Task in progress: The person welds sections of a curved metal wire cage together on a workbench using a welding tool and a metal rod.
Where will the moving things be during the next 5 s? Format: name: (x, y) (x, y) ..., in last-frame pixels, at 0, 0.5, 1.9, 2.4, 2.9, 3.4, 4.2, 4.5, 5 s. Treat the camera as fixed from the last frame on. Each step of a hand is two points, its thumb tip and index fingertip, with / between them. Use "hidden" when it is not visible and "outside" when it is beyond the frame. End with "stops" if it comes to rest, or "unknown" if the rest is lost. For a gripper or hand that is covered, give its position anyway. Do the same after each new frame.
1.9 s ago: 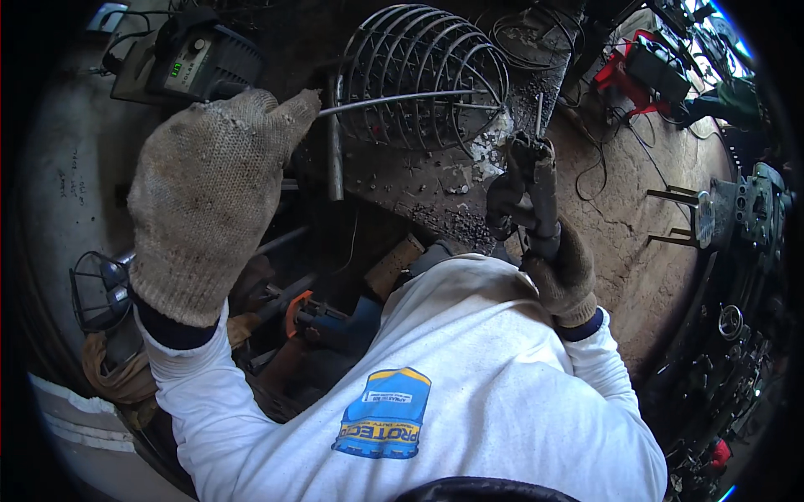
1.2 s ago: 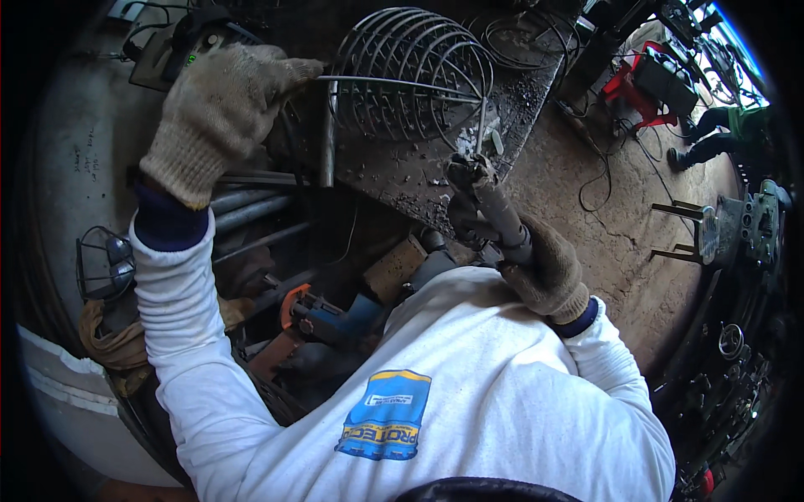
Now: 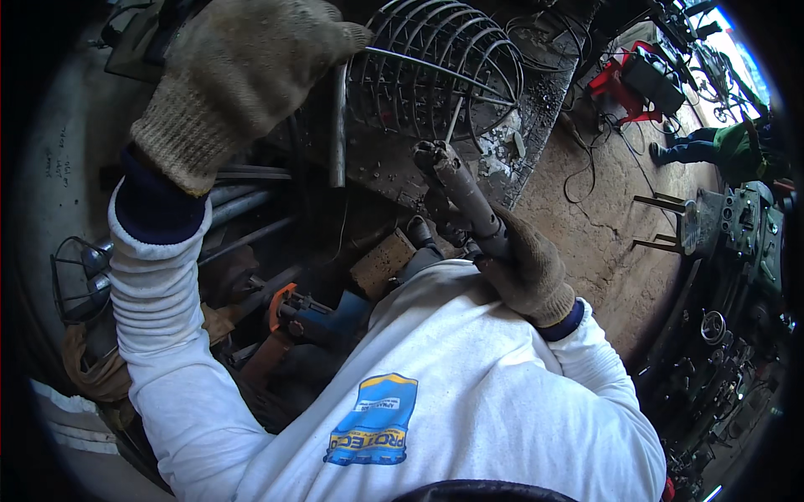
welding electrode holder: (465, 195) (463, 194) (444, 211) (458, 197) (460, 193) stops
thin metal rod: (427, 64) (425, 66) (424, 67) (427, 66) (425, 66) (407, 60) (426, 62) (425, 62) (399, 55)
left hand: (337, 49)/(376, 32) (327, 52)/(367, 31) (323, 52)/(372, 31) (317, 48)/(377, 26) (309, 54)/(363, 31) (313, 58)/(356, 35) (318, 47)/(370, 22) (329, 49)/(366, 27) (298, 44)/(338, 22)
right hand: (482, 263)/(492, 205) (480, 265)/(489, 206) (468, 270)/(476, 212) (478, 264)/(488, 204) (478, 254)/(489, 202) (483, 254)/(481, 215) (474, 259)/(489, 203) (476, 257)/(492, 202) (489, 242)/(487, 205)

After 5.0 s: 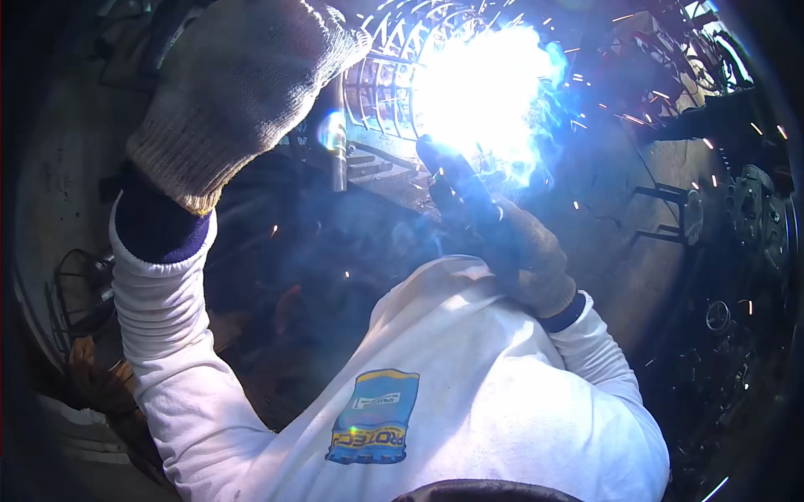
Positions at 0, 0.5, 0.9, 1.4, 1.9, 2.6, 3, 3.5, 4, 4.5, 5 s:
welding electrode holder: (462, 187) (461, 193) (464, 187) (464, 183) (492, 185) (527, 190) (560, 179) (610, 172) (669, 158) (699, 100) (696, 66)
thin metal rod: (400, 59) (426, 65) (425, 66) (426, 66) (425, 67) (423, 69) (425, 70) (432, 69) (430, 106) (412, 177) (357, 190)
left hand: (302, 51)/(340, 29) (326, 58)/(375, 40) (340, 53)/(382, 32) (336, 56)/(373, 32) (311, 59)/(335, 38) (348, 55)/(375, 34) (346, 57)/(377, 38) (347, 56)/(365, 34) (309, 201)/(334, 147) (408, 292)/(397, 266) (411, 274)/(388, 265)
right hand: (490, 236)/(487, 200) (479, 249)/(489, 198) (482, 249)/(493, 194) (485, 246)/(494, 192) (486, 245)/(491, 199) (510, 239)/(519, 197) (544, 237)/(552, 202) (581, 226)/(590, 195) (652, 197)/(656, 174) (693, 102)/(694, 88) (672, 66)/(679, 57)

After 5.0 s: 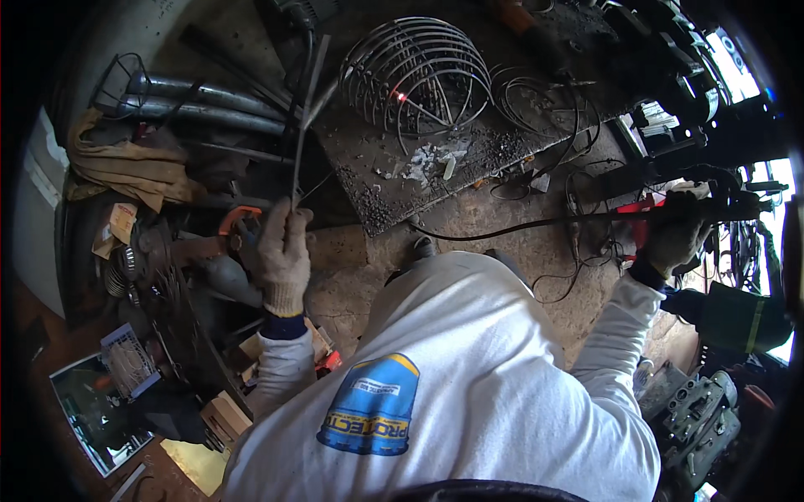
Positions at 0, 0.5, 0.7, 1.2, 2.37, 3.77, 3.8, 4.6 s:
welding electrode holder: (703, 208) (676, 212) (675, 216) (667, 199) (720, 175) (696, 138) (697, 137) (686, 150)
thin metal rod: (303, 132) (432, 161) (476, 133) (485, 127) (414, 144) stops
left hand: (298, 214)/(292, 201) (401, 212)/(407, 189) (417, 183)/(425, 158) (429, 170)/(430, 148) (522, 245)/(510, 243) (425, 291)/(421, 291) (426, 289)/(422, 289) (378, 222)/(381, 220)
right hand: (675, 197)/(689, 192) (661, 217)/(671, 209) (666, 213)/(670, 203) (645, 198)/(659, 185) (705, 178)/(710, 152) (696, 126)/(703, 138) (697, 129)/(705, 141) (554, 151)/(558, 127)

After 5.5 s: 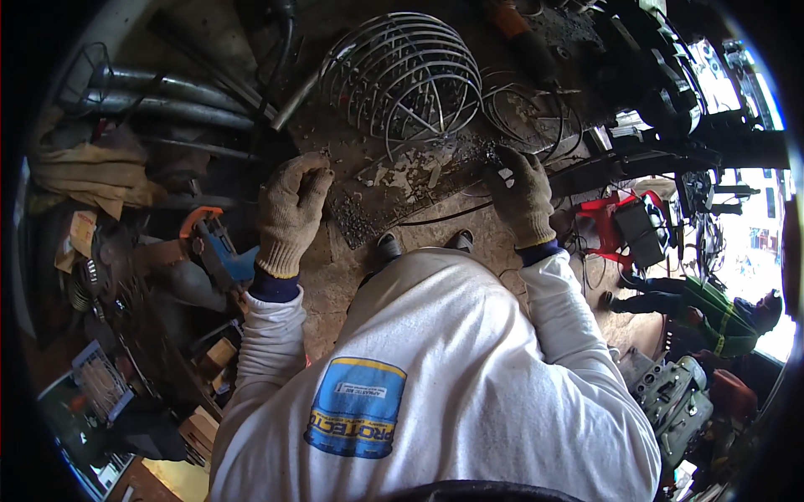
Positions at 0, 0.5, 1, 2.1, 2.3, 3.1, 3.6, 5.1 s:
left hand: (327, 175)/(321, 164) (337, 168)/(330, 157) (342, 179)/(331, 170) (366, 201)/(351, 195) (357, 196)/(343, 193) (368, 21)/(351, 32) (327, 44)/(313, 36) (372, 166)/(357, 143)
right hand: (489, 170)/(504, 150) (484, 175)/(496, 159) (508, 169)/(503, 151) (539, 46)/(544, 35) (541, 50)/(535, 38) (479, 101)/(467, 109) (525, 136)/(525, 119) (631, 121)/(626, 110)

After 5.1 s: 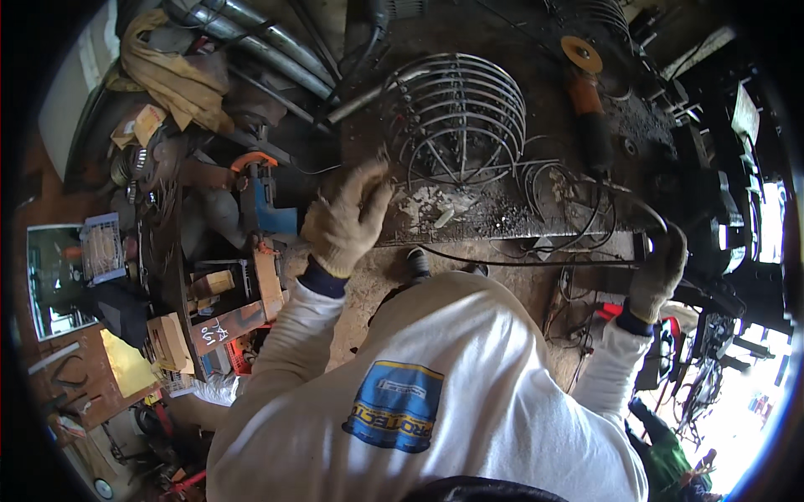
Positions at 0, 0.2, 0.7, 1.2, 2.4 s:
curved metal wire piece: (628, 198) (611, 217) (576, 243) (573, 234) (569, 232)
left hand: (388, 187)/(382, 162) (387, 117)/(366, 76) (424, 127)/(395, 49) (425, 155)/(398, 64) (435, 200)/(425, 108)
right hand: (664, 236)/(664, 223) (660, 252)/(661, 236) (623, 277)/(622, 264) (613, 276)/(616, 259) (611, 272)/(610, 258)

